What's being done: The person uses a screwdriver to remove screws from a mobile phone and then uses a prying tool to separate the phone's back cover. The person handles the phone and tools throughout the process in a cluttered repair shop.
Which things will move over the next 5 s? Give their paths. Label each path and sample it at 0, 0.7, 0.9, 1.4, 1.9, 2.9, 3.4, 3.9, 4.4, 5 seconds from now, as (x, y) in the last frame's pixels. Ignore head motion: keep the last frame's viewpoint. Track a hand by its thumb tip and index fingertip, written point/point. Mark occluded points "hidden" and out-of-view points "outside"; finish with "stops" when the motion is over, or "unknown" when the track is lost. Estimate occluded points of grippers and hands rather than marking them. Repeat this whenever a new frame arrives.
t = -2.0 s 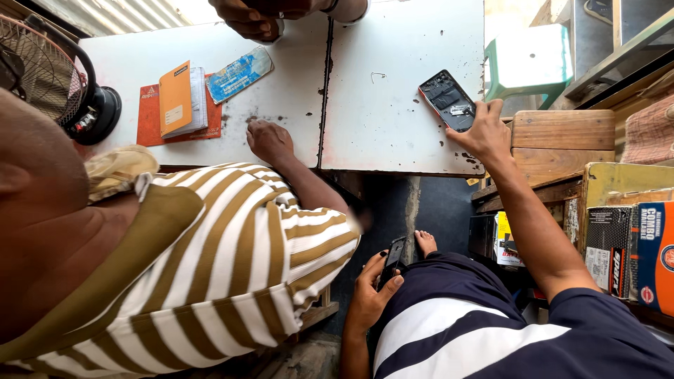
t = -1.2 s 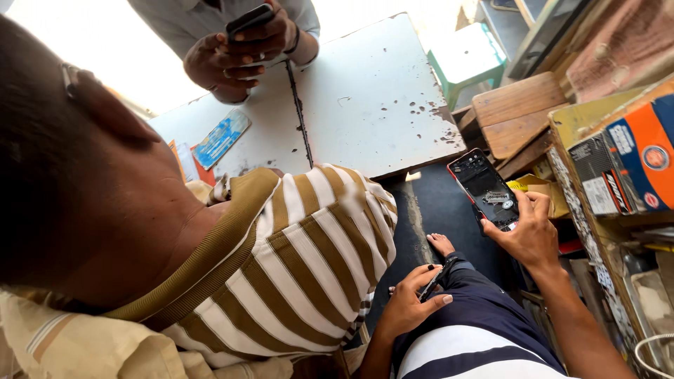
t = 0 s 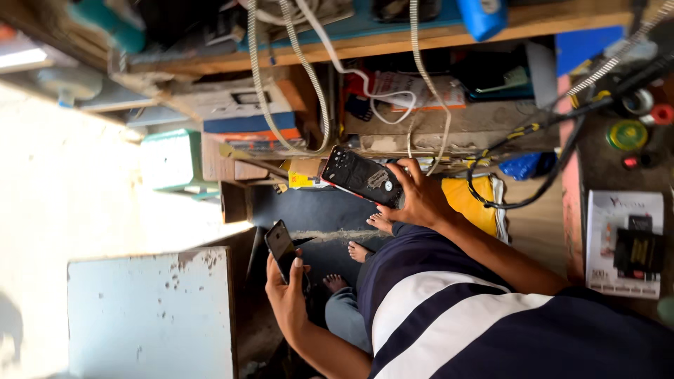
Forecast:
red-edged black phone body: (363, 177) (483, 118) (511, 95) (516, 86) (669, 166) (669, 166) (669, 166) hidden hidden hidden
silver and black phone screen frame: (282, 251) (320, 233) (328, 228) (321, 235) (378, 173) (328, 225) (357, 189) (356, 187) (291, 259) outside
black tweezers: hidden (335, 234) (343, 229) (335, 219) (412, 161) (349, 203) (389, 174) (402, 146) (316, 195) (245, 338)
small screwdriver: hidden hidden hidden hidden (486, 165) (551, 80) (629, 109) hidden hidden hidden
left hand: (298, 259)/(292, 246) (334, 243)/(324, 234) (343, 239)/(332, 231) (330, 230)/(323, 221) (358, 171)/(382, 158) (315, 229)/(314, 206) (338, 192)/(356, 175) (322, 186)/(365, 171) (264, 269)/(277, 234) outside/(235, 364)
right hand: (380, 211)/(389, 163) (481, 161)/(513, 117) (505, 137)/(542, 99) (519, 122)/(543, 96) (471, 161)/(460, 159) (550, 102)/(558, 94) (481, 151)/(483, 135) (411, 162)/(401, 159) (301, 215)/(297, 206) (241, 350)/(230, 356)

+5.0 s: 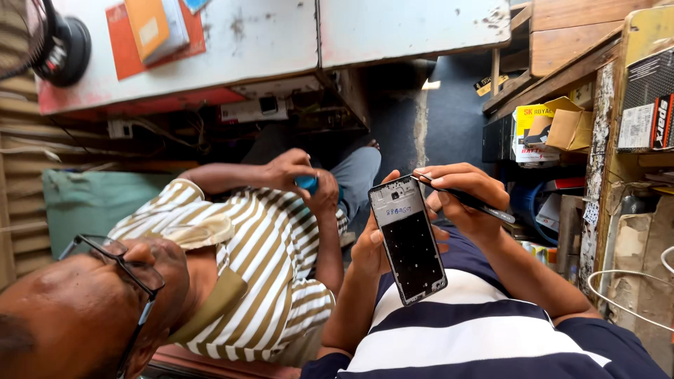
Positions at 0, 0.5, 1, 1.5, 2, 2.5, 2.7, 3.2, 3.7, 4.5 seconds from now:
silver and black phone screen frame: (408, 240) (403, 237) (423, 233) (430, 229) (431, 229) (430, 232) (432, 231) (438, 228) stops
black tweezers: (465, 198) (455, 191) (469, 176) (479, 169) (483, 171) (482, 172) (482, 174) (472, 175) stops
left hand: (381, 234)/(398, 173) (374, 234)/(393, 173) (387, 227)/(419, 181) (391, 222)/(436, 186) (392, 226)/(419, 173) (391, 226)/(416, 171) (392, 226)/(423, 173) (400, 220)/(446, 192) (402, 215)/(463, 207) (401, 208)/(460, 199)
right hand: (439, 190)/(437, 183) (427, 180)/(424, 176) (437, 177)/(435, 167) (449, 171)/(449, 159) (451, 171)/(453, 160) (451, 175)/(452, 162) (450, 176)/(449, 165) (441, 180)/(437, 165) (440, 181)/(437, 167) (440, 184)/(436, 173)

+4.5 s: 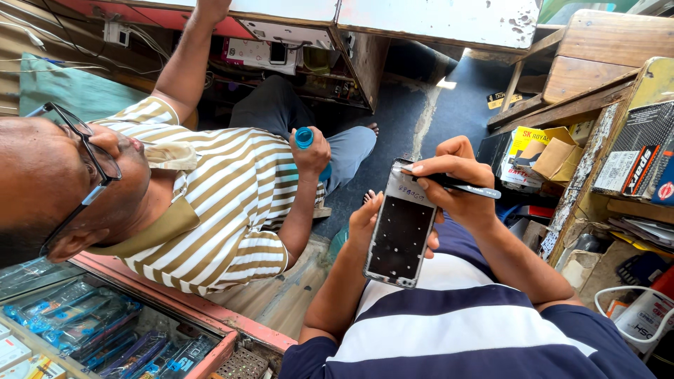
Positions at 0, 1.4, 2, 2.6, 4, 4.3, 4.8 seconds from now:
silver and black phone screen frame: (402, 223) (393, 182) (390, 176) stops
black tweezers: (451, 183) (410, 209) (408, 227) (406, 224) (412, 208) (416, 194) (417, 195)
left hand: (376, 192)/(433, 200) (366, 159)/(396, 159) (365, 157)/(398, 153) (366, 156)/(393, 154) (359, 163)/(391, 161) stops
right hand: (419, 181)/(418, 169) (382, 209)/(378, 201) (380, 227)/(373, 220) (379, 226)/(374, 219) (384, 209)/(379, 199) (390, 193)/(385, 183) (389, 194)/(384, 185)

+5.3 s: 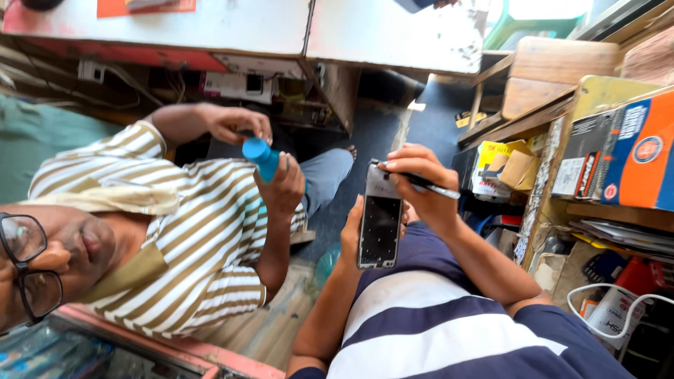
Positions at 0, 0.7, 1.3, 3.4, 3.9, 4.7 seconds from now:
silver and black phone screen frame: (380, 217) (383, 215) (388, 218) (383, 224) (384, 215) (405, 227)
black tweezers: (417, 180) (421, 181) (421, 193) hidden (472, 168) (438, 209)
left hand: (355, 195)/(401, 199) (356, 196)/(398, 197) (361, 196)/(397, 202) (351, 204)/(399, 197) (352, 194)/(399, 185) (375, 203)/(422, 207)

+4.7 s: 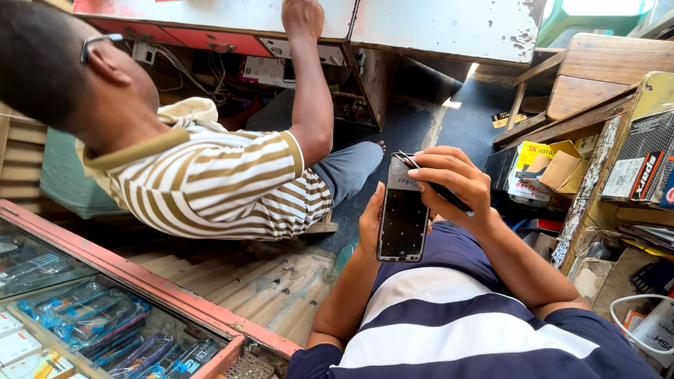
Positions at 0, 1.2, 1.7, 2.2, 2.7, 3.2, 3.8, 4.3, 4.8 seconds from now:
black tweezers: (435, 184) (419, 242) (422, 252) (418, 248) (418, 252) (420, 238) (414, 249) (415, 249) (417, 243)
left hand: (377, 183)/(422, 189) (370, 184)/(400, 182) (372, 181)/(400, 181) (371, 176)/(401, 179) (375, 169)/(410, 171) (377, 173)/(400, 179) (379, 172)/(404, 175) (383, 173)/(406, 174) (386, 172)/(407, 176)
right hand: (420, 185)/(414, 170) (397, 232)/(387, 233) (397, 242)/(384, 242) (398, 245)/(385, 246) (397, 251)/(383, 252) (396, 238)/(384, 233) (395, 251)/(381, 247) (396, 254)/(381, 249) (400, 245)/(385, 239)

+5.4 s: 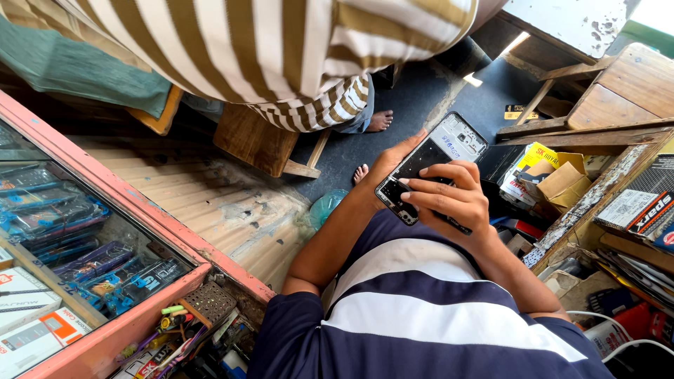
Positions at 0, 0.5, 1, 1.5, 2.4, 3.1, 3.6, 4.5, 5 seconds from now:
silver and black phone screen frame: (431, 168) (433, 172) (431, 174) (420, 187) (414, 224) (274, 183) (294, 159) (183, 195) (190, 196)
black tweezers: (436, 212) (438, 209) (454, 197) (482, 178) (565, 207) (425, 211) (394, 174) (297, 152) (256, 139)
left hand: (417, 132)/(433, 149) (419, 135)/(438, 151) (419, 137)/(441, 154) (415, 147)/(453, 169) (405, 193)/(451, 200) (230, 208)/(268, 154) (266, 182)/(291, 131) (162, 207)/(204, 165) (165, 195)/(213, 172)
right hand: (414, 204)/(405, 195) (421, 204)/(412, 192) (435, 185)/(431, 174) (461, 165)/(460, 152) (553, 203)/(549, 187) (405, 218)/(406, 207) (375, 195)/(369, 185) (305, 181)/(292, 160) (280, 179)/(279, 191)

